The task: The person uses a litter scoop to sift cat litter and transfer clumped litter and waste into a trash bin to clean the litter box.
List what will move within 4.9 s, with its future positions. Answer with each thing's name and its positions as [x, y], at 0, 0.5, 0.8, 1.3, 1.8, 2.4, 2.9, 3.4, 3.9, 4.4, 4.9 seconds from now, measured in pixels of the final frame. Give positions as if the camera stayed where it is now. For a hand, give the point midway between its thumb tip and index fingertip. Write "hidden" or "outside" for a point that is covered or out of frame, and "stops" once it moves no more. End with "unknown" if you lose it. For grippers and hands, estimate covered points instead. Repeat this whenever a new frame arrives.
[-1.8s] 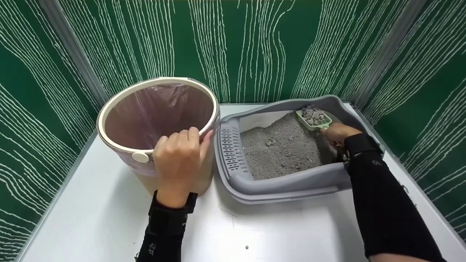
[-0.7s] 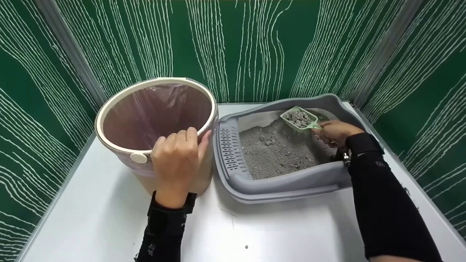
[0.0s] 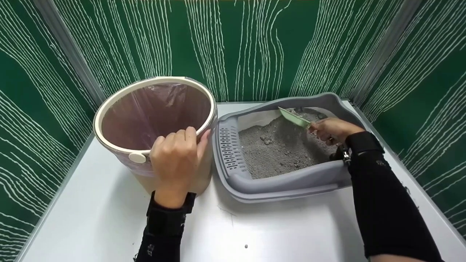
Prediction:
light green litter scoop: [296, 119] [296, 116] [297, 118] [297, 118] [300, 115] [300, 116] [301, 116] [301, 116] [300, 115] [298, 115] [281, 99]
right hand: [318, 128] [322, 126] [320, 130] [321, 129] [320, 122] [322, 124] [324, 126] [322, 122] [323, 120] [321, 120] [308, 105]

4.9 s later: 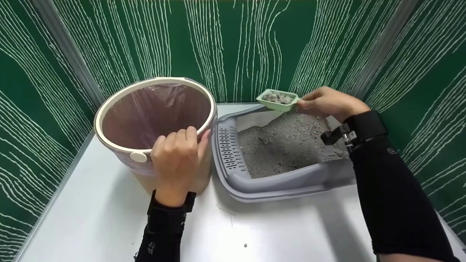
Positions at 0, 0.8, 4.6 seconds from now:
light green litter scoop: [280, 100] [193, 88] hidden
right hand: [306, 106] [226, 92] unknown

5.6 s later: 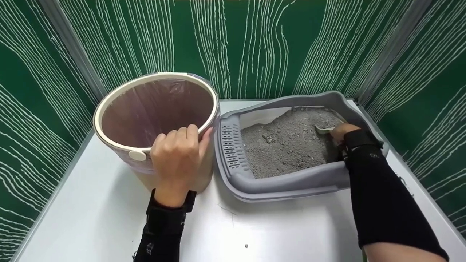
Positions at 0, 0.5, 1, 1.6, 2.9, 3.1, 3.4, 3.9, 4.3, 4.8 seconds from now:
light green litter scoop: hidden hidden [323, 117] [314, 116] [301, 118] [299, 119] [297, 123] [297, 120] stops

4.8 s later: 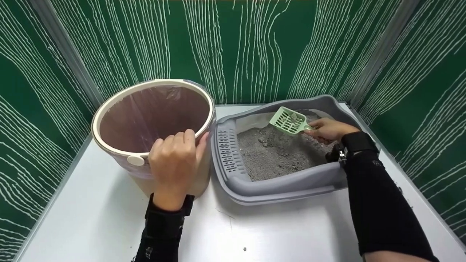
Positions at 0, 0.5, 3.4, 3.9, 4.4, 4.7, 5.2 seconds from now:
light green litter scoop: [291, 122] [270, 95] hidden hidden [303, 122] [300, 122] [293, 124]
right hand: [314, 132] [297, 108] unknown

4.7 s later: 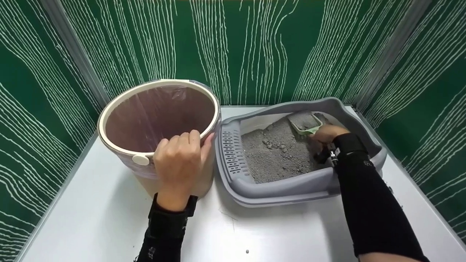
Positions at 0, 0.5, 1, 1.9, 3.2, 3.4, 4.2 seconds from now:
light green litter scoop: [306, 124] [298, 126] [294, 123] [288, 128] [282, 129] [281, 127] [196, 83]
right hand: [325, 141] [319, 136] [313, 136] [310, 139] [306, 137] [307, 131] [232, 96]

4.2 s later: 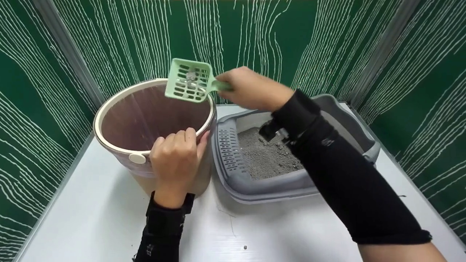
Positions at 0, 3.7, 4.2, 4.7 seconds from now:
light green litter scoop: [191, 81] hidden [260, 134] hidden

